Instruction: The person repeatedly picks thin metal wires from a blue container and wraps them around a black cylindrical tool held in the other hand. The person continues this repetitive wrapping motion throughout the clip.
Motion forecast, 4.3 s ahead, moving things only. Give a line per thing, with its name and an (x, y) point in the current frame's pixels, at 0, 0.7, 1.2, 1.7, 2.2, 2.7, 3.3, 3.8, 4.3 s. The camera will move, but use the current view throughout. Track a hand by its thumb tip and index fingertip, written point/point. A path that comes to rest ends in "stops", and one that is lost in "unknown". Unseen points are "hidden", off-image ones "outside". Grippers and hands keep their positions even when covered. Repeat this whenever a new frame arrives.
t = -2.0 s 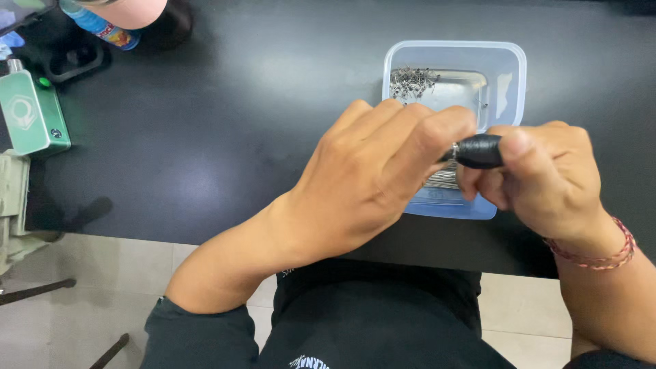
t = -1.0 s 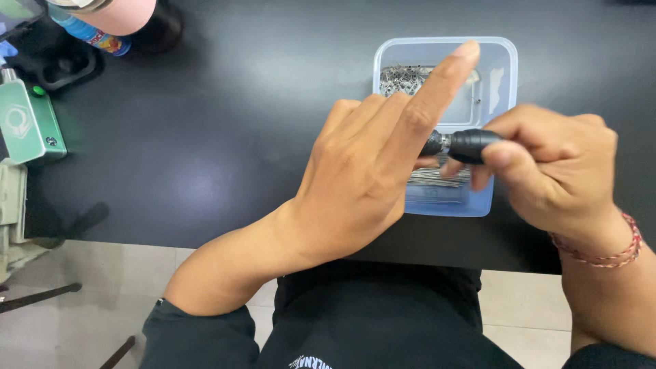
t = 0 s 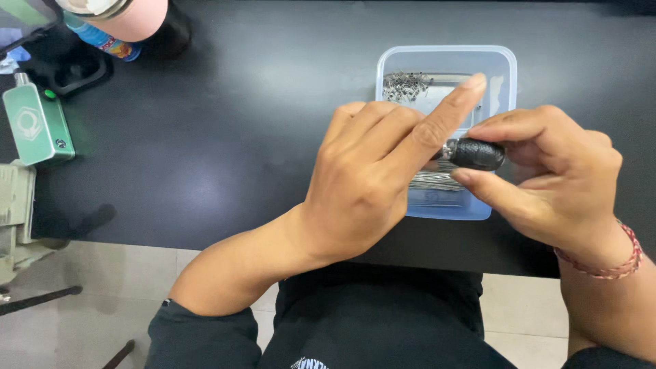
black tool handle with metal pin: (439, 152) (385, 107) (408, 179) (414, 182) (426, 146) (423, 142) (430, 150) (409, 142) (410, 136)
black oval winding knob: (478, 155) (501, 175) (522, 193) (523, 180) (543, 150) (485, 143) (480, 151) stops
thin metal wire: hidden hidden (450, 180) (449, 182) (440, 146) (440, 144) (449, 152) stops
left hand: (421, 136)/(468, 98) (362, 109)/(421, 106) (418, 195)/(447, 170) (436, 209)/(449, 177) (436, 160)/(448, 138) (416, 145)/(433, 130) (440, 159)/(452, 138) (402, 143)/(449, 131) (415, 148)/(453, 130)
right hand: (453, 171)/(484, 136) (460, 189)/(459, 200) (474, 163)/(475, 159) (477, 161)/(451, 173) (489, 136)/(534, 75) (492, 152)/(501, 132) (485, 185)/(475, 137) (486, 200)/(520, 118) (478, 196)/(514, 123)

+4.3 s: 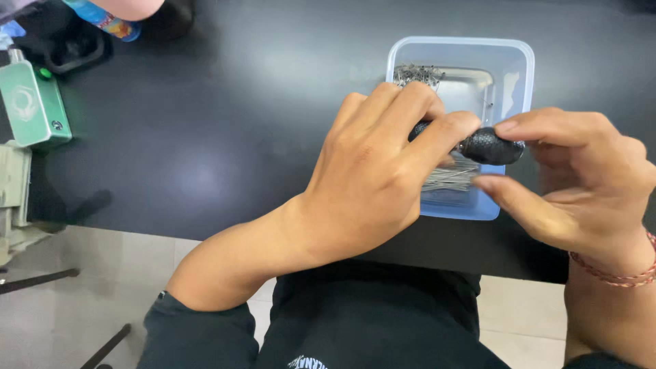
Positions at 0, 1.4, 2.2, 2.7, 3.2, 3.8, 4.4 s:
black tool handle with metal pin: (420, 130) (441, 170) (427, 178) (446, 171) (475, 177) (414, 97) (429, 178)
black oval winding knob: (492, 147) (515, 177) (522, 184) (525, 184) (532, 193) (540, 190) (549, 187)
thin metal wire: (458, 149) (473, 174) (465, 186) (471, 174) (477, 177) hidden hidden
left hand: (425, 143)/(467, 125) (463, 163)/(506, 91) (446, 213)/(476, 120) (450, 166)/(483, 128) (443, 155)/(489, 136) (404, 78)/(437, 53) (451, 215)/(464, 182)
right hand: (487, 195)/(530, 120) (502, 205)/(526, 150) (494, 192)/(481, 182) (493, 194)/(489, 180) (480, 197)/(507, 171) (485, 185)/(480, 197) (494, 147)/(479, 165)

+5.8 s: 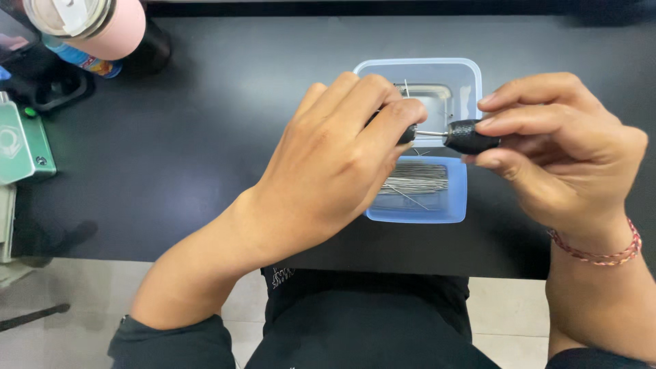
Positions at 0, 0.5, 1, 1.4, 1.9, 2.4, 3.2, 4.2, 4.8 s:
black tool handle with metal pin: (406, 133) (404, 148) (386, 144) (398, 152) (396, 151) (389, 150) (360, 100) (375, 176) (396, 162)
black oval winding knob: (473, 136) (443, 145) (450, 153) (469, 161) (464, 161) (461, 160) hidden hidden (490, 161)
thin metal wire: (410, 108) (419, 146) (436, 159) (435, 190) (433, 180) (429, 171) hidden hidden hidden
thin metal wire: hidden hidden hidden hidden hidden hidden hidden (416, 178) (418, 163)
left hand: (386, 129)/(410, 120) (394, 158)/(415, 128) (384, 141)/(426, 130) (409, 141)/(449, 137) (390, 144)/(446, 139) (386, 142)/(440, 140) (351, 107)/(377, 54) (399, 194)/(405, 175) (410, 186)/(429, 163)
right hand: (484, 153)/(492, 125) (476, 161)/(451, 167) (495, 128)/(450, 187) (488, 116)/(490, 206) (484, 120)/(478, 206) (484, 125)/(482, 209) (388, 190)/(406, 181) (435, 169)/(432, 177) (444, 135)/(437, 129)

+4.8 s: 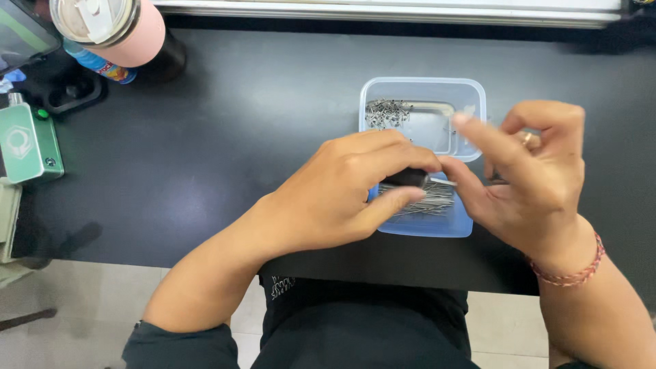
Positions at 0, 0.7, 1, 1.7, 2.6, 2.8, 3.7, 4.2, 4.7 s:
black tool handle with metal pin: (407, 178) (391, 152) (403, 164) (388, 159) (391, 162) (412, 169) (356, 120) (377, 136) (373, 178)
black oval winding knob: (496, 180) (455, 152) (443, 164) (451, 168) (455, 175) (454, 169) (494, 158) (504, 175) (515, 193)
thin metal wire: (428, 179) (400, 123) (416, 162) (420, 177) (428, 189) (424, 167) hidden hidden hidden
left hand: (420, 202)/(439, 180) (392, 156)/(402, 136) (400, 172)/(411, 152) (382, 155)/(421, 149) (390, 159)/(445, 150) (406, 156)/(421, 151) (354, 132)/(391, 76) (385, 151)/(404, 98) (384, 191)/(409, 163)
right hand: (452, 154)/(445, 148) (459, 168)/(466, 144) (451, 174)/(453, 152) (464, 200)/(475, 124) (479, 144)/(460, 225) (445, 178)/(464, 150) (471, 159)/(504, 156) (419, 206)/(446, 207) (444, 188)/(458, 194)

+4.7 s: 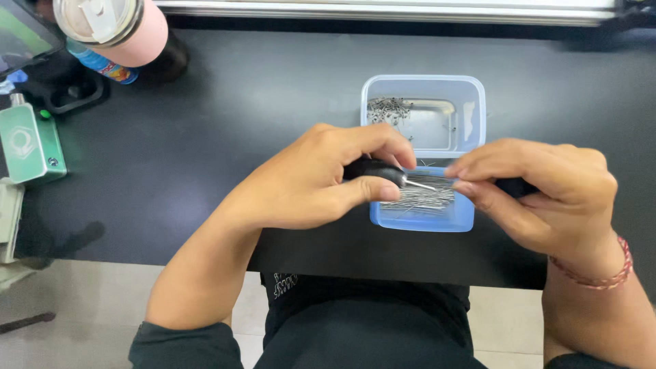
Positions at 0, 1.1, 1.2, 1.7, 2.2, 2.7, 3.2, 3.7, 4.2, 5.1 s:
black tool handle with metal pin: (376, 172) (398, 155) (400, 156) (405, 165) (388, 159) (387, 158) (387, 160) (391, 163) (367, 114) (383, 178)
black oval winding knob: (516, 187) (455, 157) (457, 157) (445, 167) (450, 167) (449, 167) (448, 173) (453, 173) (495, 151) (493, 181)
thin metal wire: (436, 178) (405, 137) (408, 138) (422, 199) (421, 176) (420, 175) (421, 177) (425, 178) hidden hidden
left hand: (387, 185)/(412, 158) (392, 154)/(403, 146) (391, 152)/(404, 146) (405, 171)/(418, 152) (386, 152)/(427, 144) (392, 155)/(427, 147) (388, 158)/(422, 154) (389, 162)/(430, 155) (361, 135)/(405, 76) (400, 194)/(410, 175)
right hand: (446, 183)/(460, 188) (454, 176)/(461, 135) (466, 165)/(472, 146) (474, 181)/(442, 181) (485, 164)/(445, 146) (477, 165)/(450, 152) (466, 179)/(466, 134) (479, 158)/(453, 146) (464, 163)/(501, 147) (448, 182)/(452, 185)

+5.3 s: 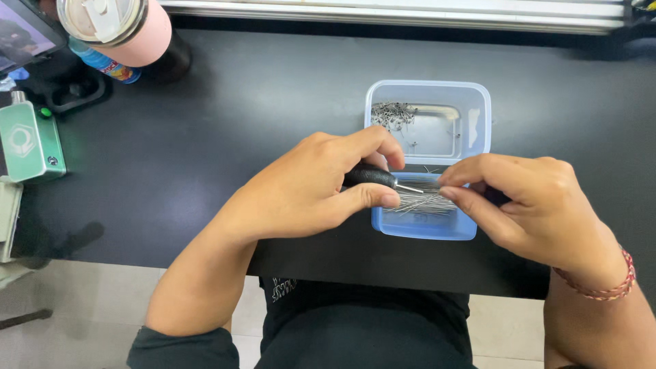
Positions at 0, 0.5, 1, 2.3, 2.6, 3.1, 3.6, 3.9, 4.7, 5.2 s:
black tool handle with metal pin: (371, 176) (400, 198) (403, 173) (400, 170) (420, 175) (393, 169) (392, 169) (402, 171) (396, 154) (394, 144)
black oval winding knob: (494, 195) (502, 197) (500, 183) (466, 174) (461, 173) (459, 180) (460, 180) (466, 184) (480, 199) hidden
thin metal wire: (425, 184) (431, 199) (417, 171) (433, 211) (432, 174) (431, 181) (431, 179) (439, 196) hidden hidden
left hand: (394, 197)/(397, 173) (413, 219)/(428, 199) (411, 189)/(425, 168) (408, 161)/(456, 157) (417, 165)/(430, 154) (384, 170)/(429, 160) (388, 167)/(433, 158) (391, 167)/(453, 162) (359, 112)/(405, 99) (400, 156)/(418, 110)
right hand: (447, 196)/(446, 196) (456, 171)/(437, 191) (475, 171)/(492, 138) (478, 138)/(481, 231) (453, 180)/(474, 150) (449, 194)/(471, 166) (451, 192)/(473, 159) (489, 151)/(481, 234) (443, 182)/(455, 179) (455, 204)/(460, 224)

